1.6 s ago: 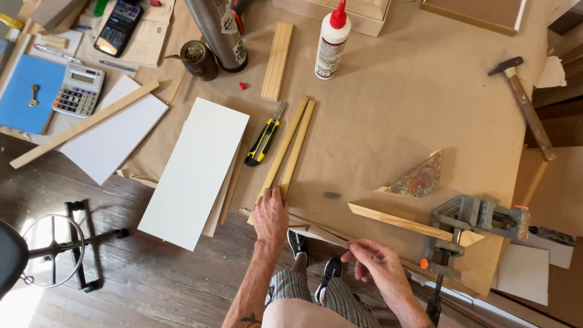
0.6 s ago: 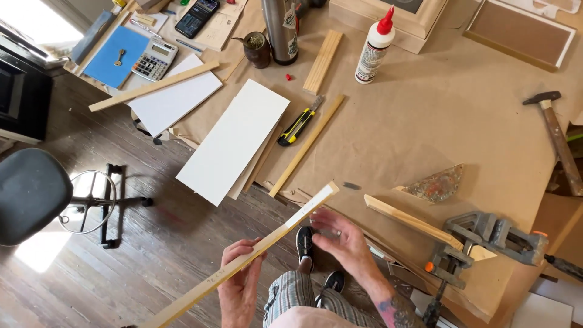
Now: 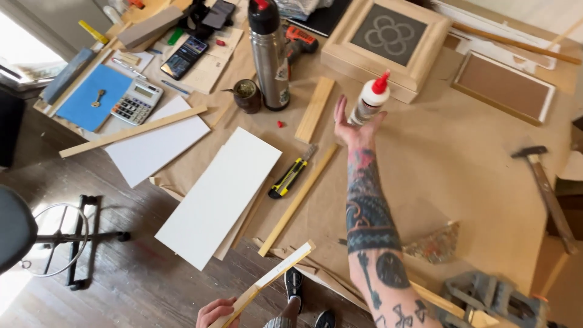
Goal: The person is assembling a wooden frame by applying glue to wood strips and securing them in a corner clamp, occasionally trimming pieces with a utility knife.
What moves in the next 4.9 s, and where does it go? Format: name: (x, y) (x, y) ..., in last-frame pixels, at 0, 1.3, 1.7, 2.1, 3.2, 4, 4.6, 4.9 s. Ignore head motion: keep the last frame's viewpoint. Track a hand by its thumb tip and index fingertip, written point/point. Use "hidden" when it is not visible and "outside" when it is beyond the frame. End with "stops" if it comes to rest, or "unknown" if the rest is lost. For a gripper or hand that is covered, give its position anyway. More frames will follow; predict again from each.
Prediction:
L-shaped wooden frame piece with gold edge: (246, 298) (252, 319) outside outside outside outside outside outside
white glue bottle with red nozzle: (369, 102) outside (552, 257) (563, 272) outside outside outside outside
left hand: (244, 313)/(236, 308) (260, 323)/(255, 320) outside outside outside outside outside outside
right hand: (389, 109)/(343, 102) (568, 265)/(547, 206) (555, 266)/(507, 208) (563, 281)/(517, 223) outside unknown

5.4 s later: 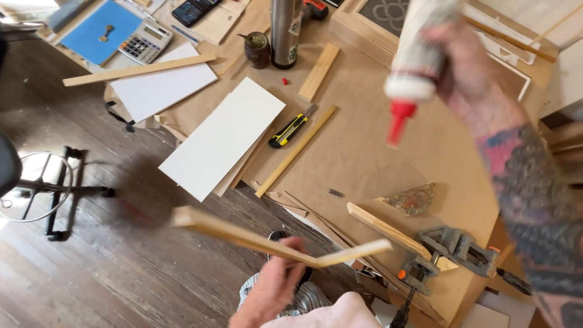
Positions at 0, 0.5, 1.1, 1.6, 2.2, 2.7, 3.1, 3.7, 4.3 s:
L-shaped wooden frame piece with gold edge: (269, 246) (202, 258) (208, 254) (225, 276) (226, 282) (184, 228) (180, 262) (165, 285) (165, 289)
white glue bottle with red nozzle: (421, 50) (382, 130) (381, 137) stops
left hand: (305, 265)/(306, 248) (246, 257)/(234, 224) (233, 256)/(212, 217) (240, 276)/(215, 228) (239, 283)/(207, 229) (316, 272)/(289, 222) (287, 277)/(260, 264) (279, 293)/(244, 277) (280, 294)/(243, 279)
right hand: (425, 35)/(418, 19) (365, 142)/(367, 143) (376, 232)/(383, 198) (398, 243)/(403, 225) (405, 272)/(429, 218) (394, 255)/(450, 190) (400, 285)/(435, 235) outside/(408, 252) outside/(409, 269)

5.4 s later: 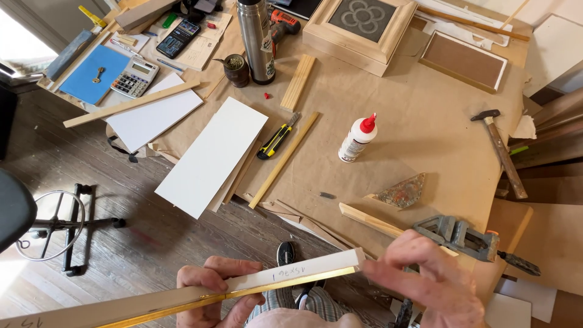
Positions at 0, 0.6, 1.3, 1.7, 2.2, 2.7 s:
L-shaped wooden frame piece with gold edge: (141, 306) (144, 303) (143, 299) (212, 206) (284, 200) (250, 253)
left hand: (257, 297)/(221, 287) (260, 296)/(223, 284) (258, 291)/(222, 282) (300, 307)/(289, 289) (251, 248)/(288, 253) (338, 215)/(326, 171)
right hand: outside/(360, 263) outside/(361, 259) outside/(357, 249) (329, 198)/(340, 78) (357, 57)/(353, 4) (344, 184)/(373, 141)

